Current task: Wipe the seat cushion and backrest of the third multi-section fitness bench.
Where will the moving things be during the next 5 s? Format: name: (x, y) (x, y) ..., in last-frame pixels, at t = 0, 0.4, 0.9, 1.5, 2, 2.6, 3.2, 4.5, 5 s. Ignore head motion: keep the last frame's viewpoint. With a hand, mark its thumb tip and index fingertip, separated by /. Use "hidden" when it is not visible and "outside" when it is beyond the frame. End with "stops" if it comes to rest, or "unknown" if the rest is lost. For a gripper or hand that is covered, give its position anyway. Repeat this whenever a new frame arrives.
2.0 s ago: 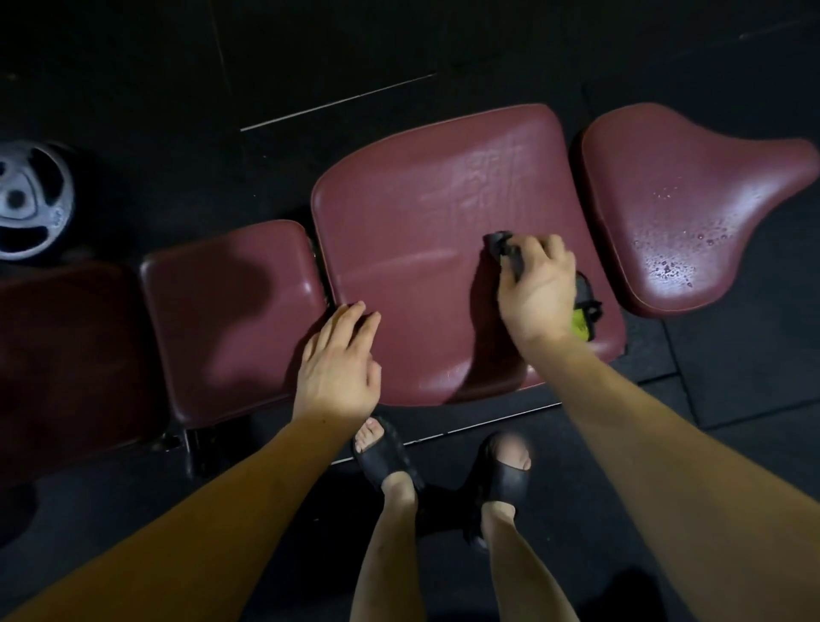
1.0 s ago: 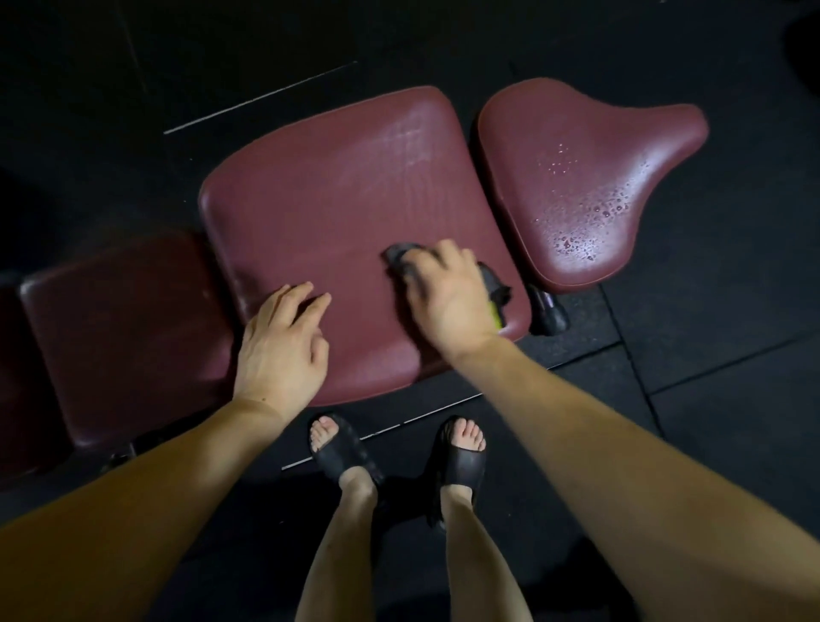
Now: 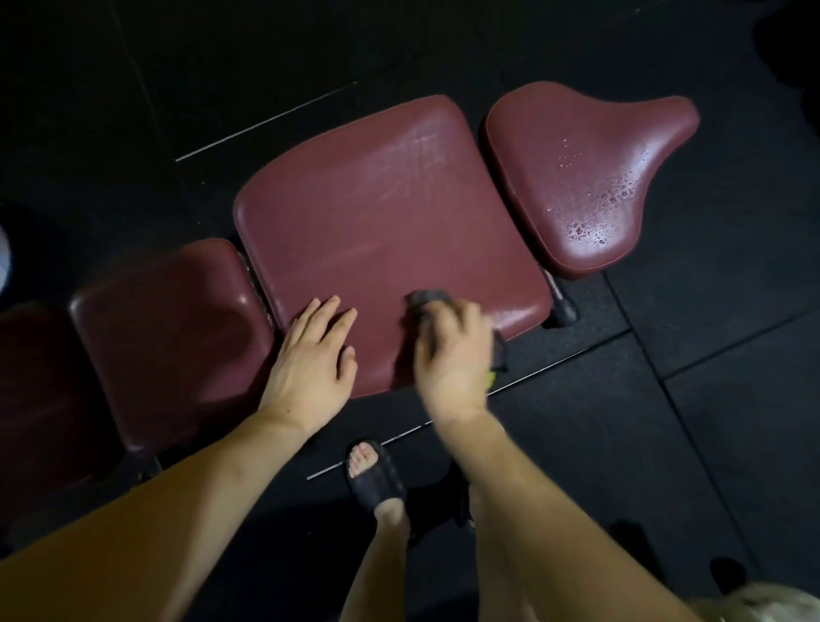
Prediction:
dark grey towel with lime-green side: (455, 331) (535, 296) (504, 317) (406, 331) (352, 360) (350, 312) (405, 266) (572, 111) (556, 105)
left hand: (344, 349)/(347, 309) (343, 358)/(348, 323) (301, 394)/(311, 361) (250, 432)/(256, 391) (240, 433)/(248, 394) (258, 405)/(266, 370) (277, 387)/(283, 351) (499, 224)/(483, 190) (499, 224)/(484, 182)
right hand: (435, 328)/(434, 306) (528, 287)/(530, 272) (489, 314)/(489, 295) (375, 325)/(375, 305) (322, 391)/(308, 379) (321, 325)/(311, 309) (380, 268)/(374, 253) (527, 123)/(517, 118) (513, 116)/(503, 108)

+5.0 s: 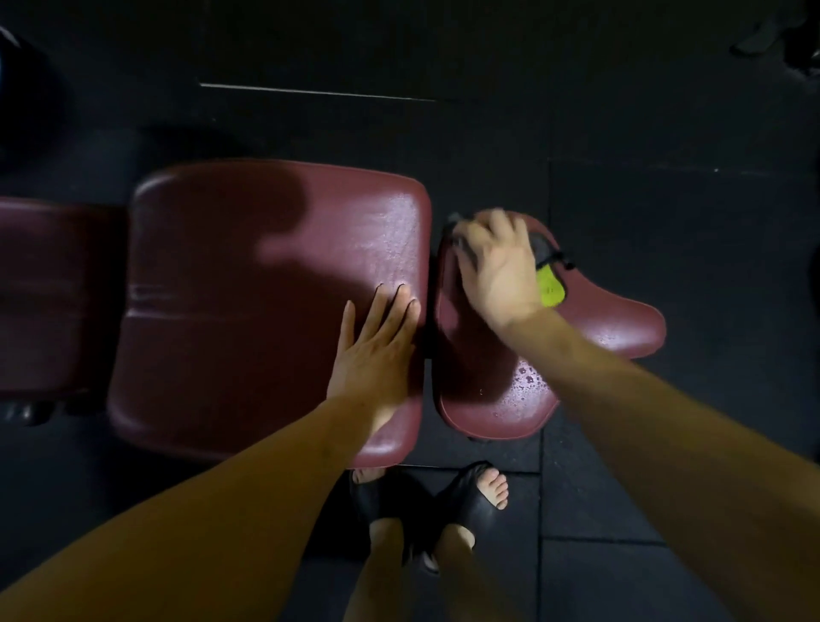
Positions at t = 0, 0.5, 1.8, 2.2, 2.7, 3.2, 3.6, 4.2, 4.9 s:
dark grey towel with lime-green side: (515, 257) (534, 255) (639, 299) (529, 331) (515, 355) (498, 330) (520, 344) (558, 349) (627, 344)
left hand: (403, 342)/(410, 292) (405, 340)/(411, 295) (410, 343)/(412, 295) (408, 344)/(409, 301) (388, 393)/(391, 356) (385, 408)/(389, 366) (384, 402)/(387, 368) (377, 399)/(388, 366) (458, 406)/(471, 371)
right hand: (467, 244)/(463, 230) (500, 242)/(498, 225) (620, 299)/(623, 281) (483, 319)/(481, 300) (472, 348)/(465, 328) (452, 321)/(444, 301) (491, 341)/(483, 319) (552, 347)/(545, 325) (614, 355)/(618, 334)

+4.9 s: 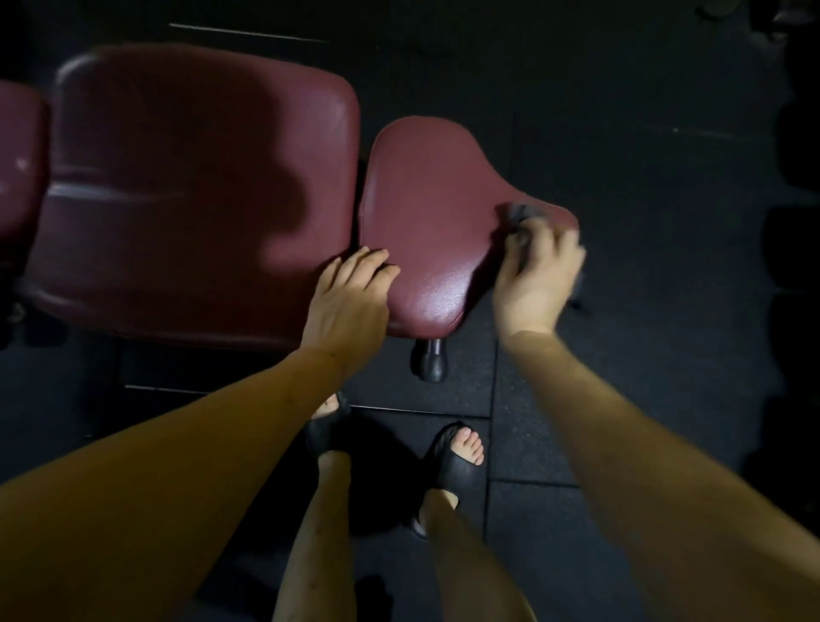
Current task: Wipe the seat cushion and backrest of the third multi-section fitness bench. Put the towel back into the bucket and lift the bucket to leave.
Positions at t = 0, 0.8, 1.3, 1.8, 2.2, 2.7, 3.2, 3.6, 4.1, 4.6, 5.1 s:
dark grey towel with lime-green side: (533, 236) (479, 262) (542, 216) (436, 267) (462, 339) (597, 354) hidden hidden hidden hidden hidden
left hand: (373, 296)/(388, 266) (371, 308)/(387, 269) (360, 314)/(382, 276) (313, 349)/(328, 306) (311, 354)/(319, 303) (360, 346)/(370, 282) unknown
right hand: (521, 246)/(526, 227) (475, 273)/(476, 249) (533, 217)/(538, 204) (405, 262)/(401, 248) (433, 366)/(416, 357) (573, 333)/(574, 294) unknown

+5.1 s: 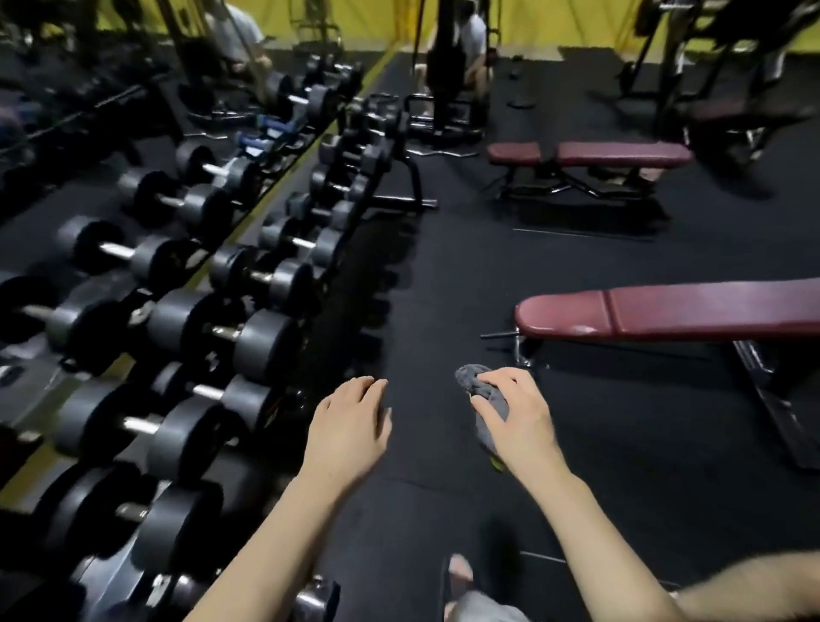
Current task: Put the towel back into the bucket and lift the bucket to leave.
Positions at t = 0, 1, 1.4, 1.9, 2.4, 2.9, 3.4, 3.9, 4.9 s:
dark grey towel with lime-green side: (487, 407) (471, 146) (513, 117) (560, 83) (634, 71) (716, 78) (786, 63) outside (768, 53)
left hand: (383, 412)/(379, 387) (424, 158)/(422, 151) (473, 112)/(475, 107) (529, 83)/(530, 81) (613, 68)/(618, 67) (692, 73)/(696, 75) (762, 63)/(764, 64) outside (764, 53)/(760, 58)
right hand: (478, 402)/(478, 389) (466, 145)/(466, 139) (511, 115)/(513, 109) (558, 81)/(561, 77) (634, 69)/(638, 65) (714, 78)/(719, 73) (783, 63)/(789, 57) outside (769, 55)/(767, 45)

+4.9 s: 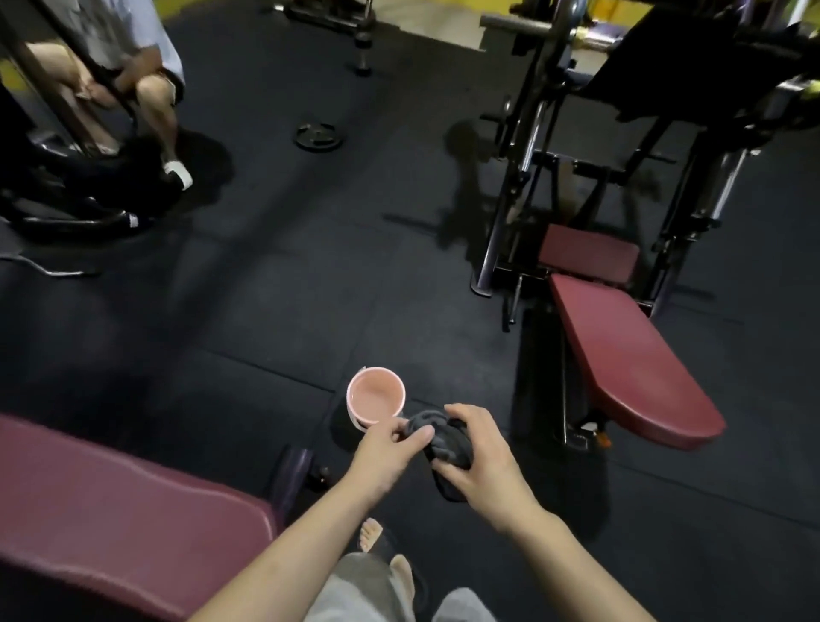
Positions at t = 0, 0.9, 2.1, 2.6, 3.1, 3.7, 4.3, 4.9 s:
dark grey towel with lime-green side: (443, 445) (409, 391) (397, 368) (394, 384) (385, 374) (382, 364) (399, 373) (409, 375)
left hand: (432, 431)/(422, 442) (403, 391)/(403, 385) (380, 383)/(372, 388) (379, 374)/(386, 374) (380, 375)/(385, 367) (371, 364)/(376, 358) (387, 376)/(386, 378) (403, 384)/(400, 385)
right hand: (436, 467)/(444, 412) (417, 394)/(415, 390) (417, 334)/(421, 334) (391, 373)/(393, 372) (395, 370)/(392, 353) (393, 356)/(389, 355) (403, 364)/(405, 361) (398, 366)/(401, 355)

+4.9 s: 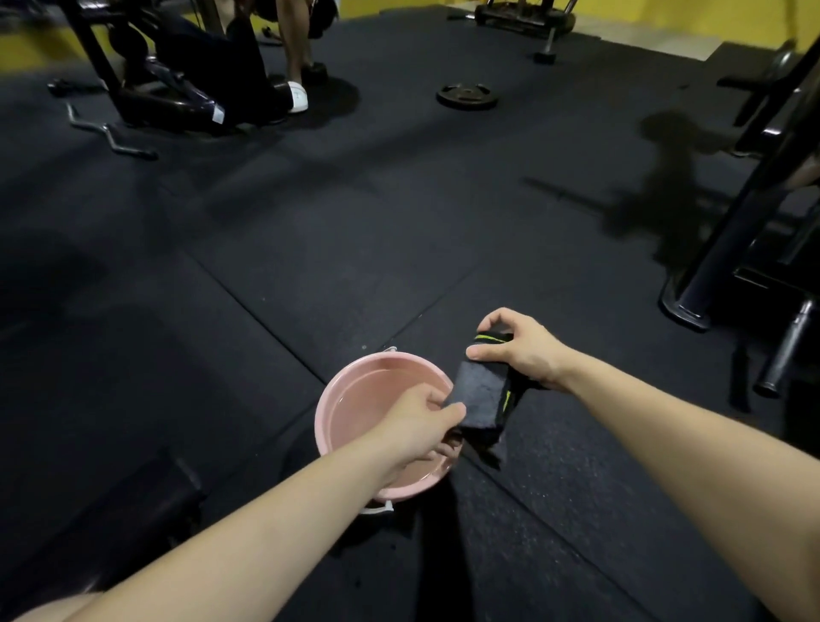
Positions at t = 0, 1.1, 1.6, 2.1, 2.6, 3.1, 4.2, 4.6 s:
dark grey towel with lime-green side: (484, 391) (452, 409) (436, 399) (441, 405) (445, 411) (447, 418) stops
left hand: (461, 406)/(453, 407) (442, 429)/(443, 415) (398, 402)/(398, 397) (381, 396)/(387, 392) (367, 408)/(372, 397) (340, 408)/(339, 395) (314, 419)/(320, 440) (315, 422)/(325, 438)
right hand: (465, 356)/(481, 337) (456, 391)/(454, 361) (433, 393)/(436, 352) (435, 401)/(438, 357) (437, 411)/(441, 373) (439, 412)/(440, 375) (438, 419)/(436, 387) (441, 413)/(449, 370)

